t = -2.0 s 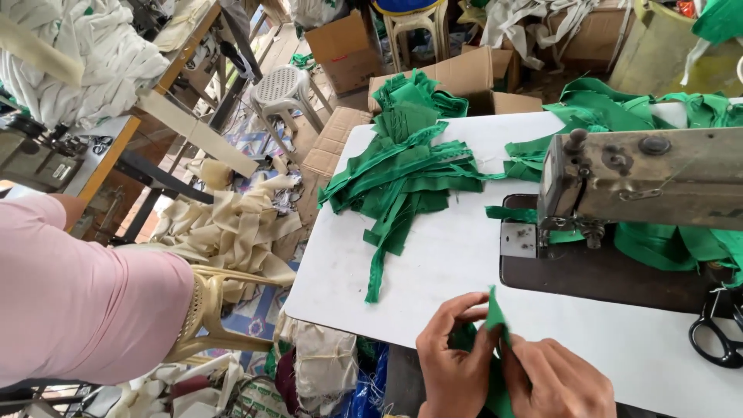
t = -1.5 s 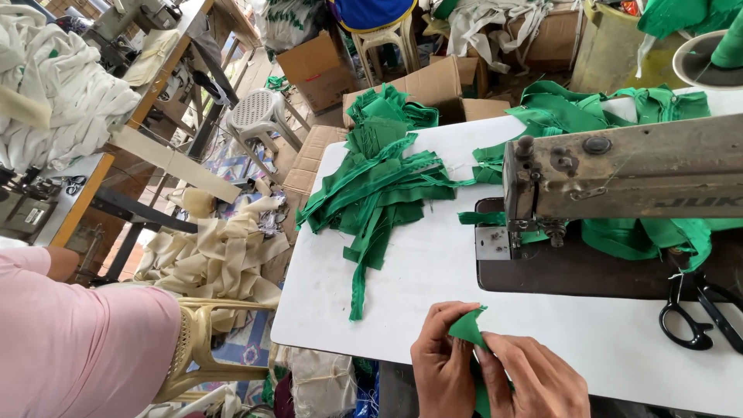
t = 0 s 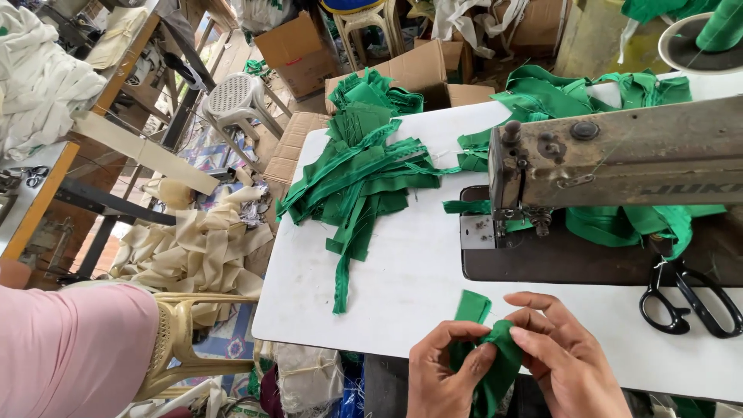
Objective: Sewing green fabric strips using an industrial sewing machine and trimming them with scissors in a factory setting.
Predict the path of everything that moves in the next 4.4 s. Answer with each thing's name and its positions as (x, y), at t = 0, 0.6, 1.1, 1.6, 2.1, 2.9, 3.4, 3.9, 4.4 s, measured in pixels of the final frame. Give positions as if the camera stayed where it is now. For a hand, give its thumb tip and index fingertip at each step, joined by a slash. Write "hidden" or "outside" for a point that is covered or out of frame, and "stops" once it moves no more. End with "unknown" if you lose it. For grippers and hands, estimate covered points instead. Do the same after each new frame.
green fabric strip with zipper: (495, 360) (505, 374) (498, 368) (495, 361) (545, 335) (522, 294) (525, 288) (604, 290) (608, 291)
left hand: (493, 341)/(490, 334) (494, 336)/(492, 341) (483, 333)/(486, 341) (493, 327)/(491, 322) (501, 298)/(505, 294) (494, 260)/(501, 243) (502, 252)/(502, 252) (503, 244)/(503, 248) (496, 242)/(493, 246)
right hand: (518, 325)/(508, 302) (510, 342)/(510, 332) (519, 343)/(524, 348) (504, 351)/(493, 317) (560, 333)/(565, 329) (526, 274)/(534, 256) (540, 276)/(529, 244) (508, 296)/(509, 263) (502, 310)/(505, 263)

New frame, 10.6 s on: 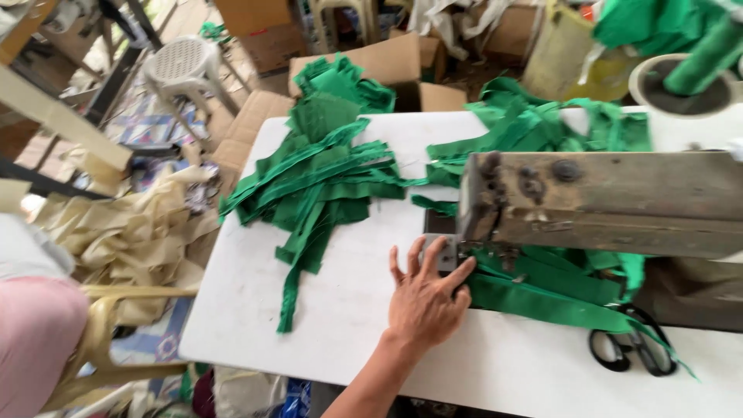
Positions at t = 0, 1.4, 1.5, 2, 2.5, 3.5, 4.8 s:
green fabric strip with zipper: (540, 290) (467, 346) (461, 335) (441, 317) (463, 328) (475, 345) (475, 338)
left hand: (465, 287)/(473, 260) (490, 344)/(477, 340) (477, 335)/(472, 338) (468, 339)/(443, 349) (467, 372)/(470, 377) (452, 300)/(456, 272) (445, 308)/(461, 278)

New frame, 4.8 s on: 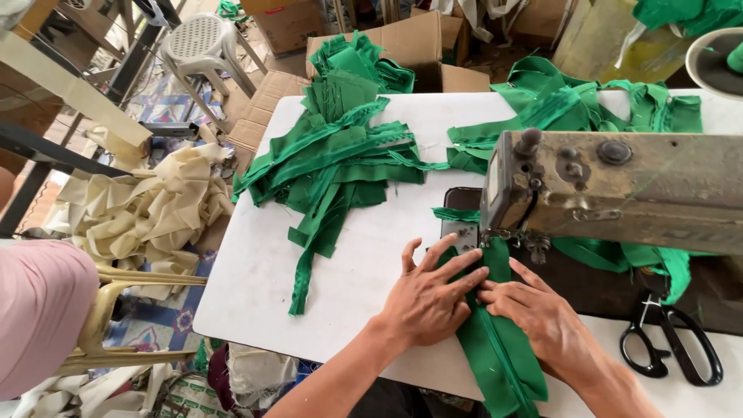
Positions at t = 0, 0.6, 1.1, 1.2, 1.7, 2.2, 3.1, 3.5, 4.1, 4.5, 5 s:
green fabric strip with zipper: (496, 331) (496, 322) (490, 306) (485, 301) (478, 279) (482, 303) (482, 301) (492, 305) (488, 299) stops
black-handled tailor's scissors: (657, 323) (657, 323) (657, 323) (657, 323) (657, 323) (684, 332) outside (531, 417) (537, 411) (552, 416) (545, 412)
left hand: (466, 298)/(483, 268) (460, 289)/(480, 260) (498, 378)/(471, 340) (528, 417)/(477, 352) (452, 366)/(455, 351) (470, 364)/(482, 367) (473, 362)/(482, 356) (482, 372)/(500, 378) (472, 367)/(491, 356) (479, 368)/(500, 368) (476, 367)/(494, 365)
right hand: (502, 305)/(482, 302) (498, 295)/(489, 296) (531, 355)/(512, 333) (520, 353)/(511, 342) (556, 317)/(570, 307) (669, 346)/(684, 323) (524, 399)/outside (492, 384)/(523, 404) (490, 376)/(522, 396) (505, 376)/(525, 393) (493, 377)/(539, 392)

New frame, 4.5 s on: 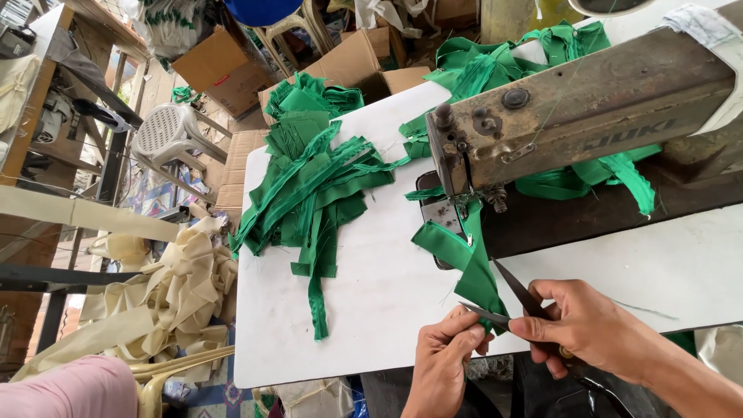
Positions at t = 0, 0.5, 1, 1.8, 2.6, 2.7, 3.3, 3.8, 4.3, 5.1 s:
black-handled tailor's scissors: (550, 341) (542, 340) (562, 291) (552, 333) (535, 337) (548, 321) (672, 228) (655, 238) stops
left hand: (481, 325)/(499, 319) (479, 325)/(495, 318) (477, 328)/(486, 315) (477, 325)/(487, 310) (469, 329)/(472, 325) (460, 328)/(465, 305) (488, 339)/(493, 340) (496, 331)/(499, 334) (479, 324)/(493, 328) (475, 323)/(481, 324)
right hand: (505, 324)/(528, 332) (495, 329)/(538, 326) (529, 305)/(539, 312) (509, 320)/(526, 328) (500, 329)/(522, 335) (512, 318)/(524, 320) (589, 226)/(597, 200) (519, 329)/(525, 277) (521, 312)/(509, 287) (513, 316)/(495, 281)

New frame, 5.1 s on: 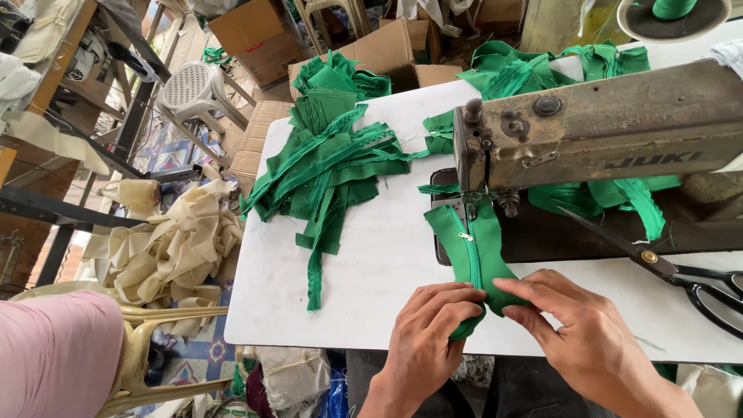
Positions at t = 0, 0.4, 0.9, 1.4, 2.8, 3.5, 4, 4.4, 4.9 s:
green fabric strip with zipper: (474, 260) (471, 257) (470, 254) (468, 252) (462, 247) (458, 245) (465, 255) stops
left hand: (471, 313)/(477, 315) (468, 307)/(472, 308) (465, 304)/(469, 304) (459, 306)/(468, 307) (465, 298)/(453, 302) (463, 290)/(445, 295) (479, 305)/(464, 317) (470, 312)/(471, 315) (485, 323)/(479, 329)
right hand: (508, 315)/(496, 279) (501, 304)/(492, 289) (498, 298)/(487, 289) (511, 297)/(487, 296) (478, 283)/(472, 285) (470, 294)/(463, 281) (480, 311)/(481, 295) (502, 299)/(491, 295) (503, 315)/(498, 302)

